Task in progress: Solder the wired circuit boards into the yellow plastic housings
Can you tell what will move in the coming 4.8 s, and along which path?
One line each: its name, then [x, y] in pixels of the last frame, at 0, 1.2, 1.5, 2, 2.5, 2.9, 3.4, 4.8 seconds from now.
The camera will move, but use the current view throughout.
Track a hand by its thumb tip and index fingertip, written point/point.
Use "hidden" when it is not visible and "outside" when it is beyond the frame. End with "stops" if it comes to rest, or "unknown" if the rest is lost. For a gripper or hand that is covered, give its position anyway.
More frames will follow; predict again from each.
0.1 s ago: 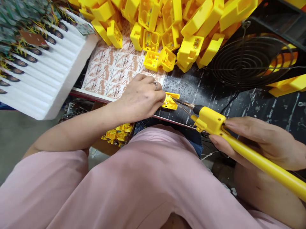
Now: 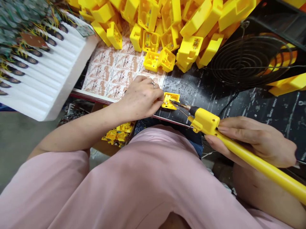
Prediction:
yellow soldering gun: [206, 122] [210, 118] [211, 117] [200, 118] [222, 115] [262, 105] [267, 92] [194, 90]
yellow plastic housing: [171, 101] [172, 101] [171, 101] [171, 101] [173, 101] [171, 101] [118, 115] hidden
yellow plastic housing: [167, 59] [167, 59] [167, 59] [167, 59] [167, 59] [167, 59] [167, 59] [170, 103]
left hand: [160, 98]/[157, 102] [161, 101]/[158, 103] [163, 98]/[159, 102] [162, 93]/[161, 97] [168, 95]/[162, 96] [165, 91]/[163, 90] [121, 123]/[130, 110] [126, 61]/[134, 51]
right hand: [210, 138]/[212, 134] [213, 132]/[217, 110] [210, 128]/[228, 108] [197, 129]/[206, 132] [207, 129]/[219, 129] [300, 140]/[303, 99] [214, 108]/[218, 103] [172, 108]/[171, 99]

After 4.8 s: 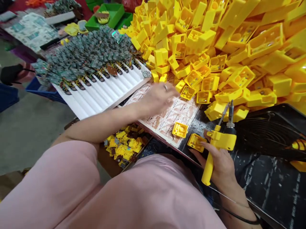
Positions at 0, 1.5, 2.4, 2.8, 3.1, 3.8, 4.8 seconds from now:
yellow soldering gun: [222, 140] [205, 128] [222, 151] [231, 162] [216, 161] [221, 161] [227, 166]
yellow plastic housing: [180, 130] [184, 136] stops
small green wired circuit board: [146, 74] [168, 128] [168, 133] hidden hidden hidden [173, 137]
left hand: [170, 101]/[176, 95] [164, 133]/[165, 130] [175, 127]/[177, 128] [177, 129]/[176, 131] [178, 130]/[177, 131] [178, 129]/[177, 130] [176, 129]/[170, 134]
right hand: [195, 147]/[200, 141] [182, 141]/[185, 133] unknown

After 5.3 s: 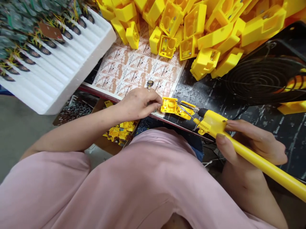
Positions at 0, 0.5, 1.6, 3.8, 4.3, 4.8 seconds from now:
left hand: [159, 103]/[160, 106] [159, 103]/[159, 105] [160, 104]/[159, 105] outside outside outside/[117, 19]

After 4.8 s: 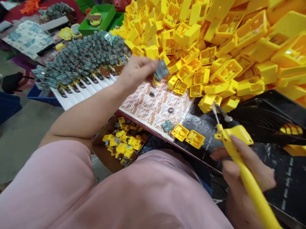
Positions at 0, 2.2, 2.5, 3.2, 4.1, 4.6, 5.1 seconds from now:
yellow soldering gun: hidden [223, 170] [238, 168] [244, 169] [239, 175] [224, 170] [254, 169]
left hand: [166, 60]/[153, 75] [183, 134]/[180, 134] [186, 130]/[183, 128] [187, 130]/[183, 128] [188, 133]/[182, 134] stops

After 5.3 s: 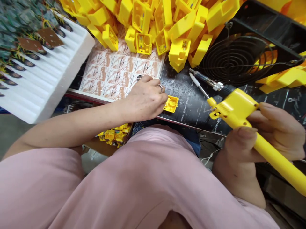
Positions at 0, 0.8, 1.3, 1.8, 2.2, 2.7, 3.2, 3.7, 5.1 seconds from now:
yellow soldering gun: [237, 108] [245, 117] [255, 102] [198, 86] [173, 80] [194, 92] [166, 92] [182, 88] [197, 94]
yellow plastic housing: [144, 44] [144, 44] [141, 44] [159, 93] [157, 93] [172, 104] hidden hidden [185, 108]
yellow plastic housing: hidden hidden hidden [150, 81] [151, 85] [148, 99] [151, 102] [161, 100] [170, 100]
yellow plastic housing: hidden hidden hidden [148, 64] [148, 64] [148, 64] [146, 73] [161, 99] [161, 99]
yellow plastic housing: hidden hidden hidden [119, 58] [119, 58] [119, 58] [119, 58] [121, 60] [141, 95]
left hand: [163, 101]/[157, 104] [159, 110]/[167, 99] [143, 57]/[141, 35] [154, 101]/[161, 79] [150, 94]/[155, 77] [147, 108]/[155, 90] [148, 78]/[144, 69] [133, 67]/[128, 52] [51, 16]/[45, 20]
right hand: [232, 123]/[267, 102] [242, 124]/[274, 117] [229, 119]/[291, 106] unknown

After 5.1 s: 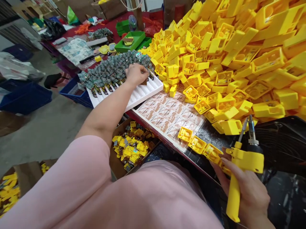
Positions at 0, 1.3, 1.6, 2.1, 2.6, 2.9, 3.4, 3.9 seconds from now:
yellow soldering gun: [245, 160] [284, 180] [242, 167] [209, 158] [226, 163] [227, 163] [218, 166] [208, 161]
yellow plastic housing: [226, 165] [237, 166] stops
left hand: [149, 73]/[144, 73] [180, 130]/[181, 130] [183, 130]/[181, 131] [183, 131]/[180, 131] [183, 130]/[180, 131] [183, 129]/[181, 131] [181, 132]/[177, 134] [180, 133]/[177, 134]
right hand: [217, 159]/[231, 152] [240, 189]/[250, 167] [238, 175]/[261, 165] [206, 164]/[217, 172] [222, 173]/[229, 173] [225, 172]/[249, 167] [215, 175]/[226, 169] [207, 172]/[217, 178]

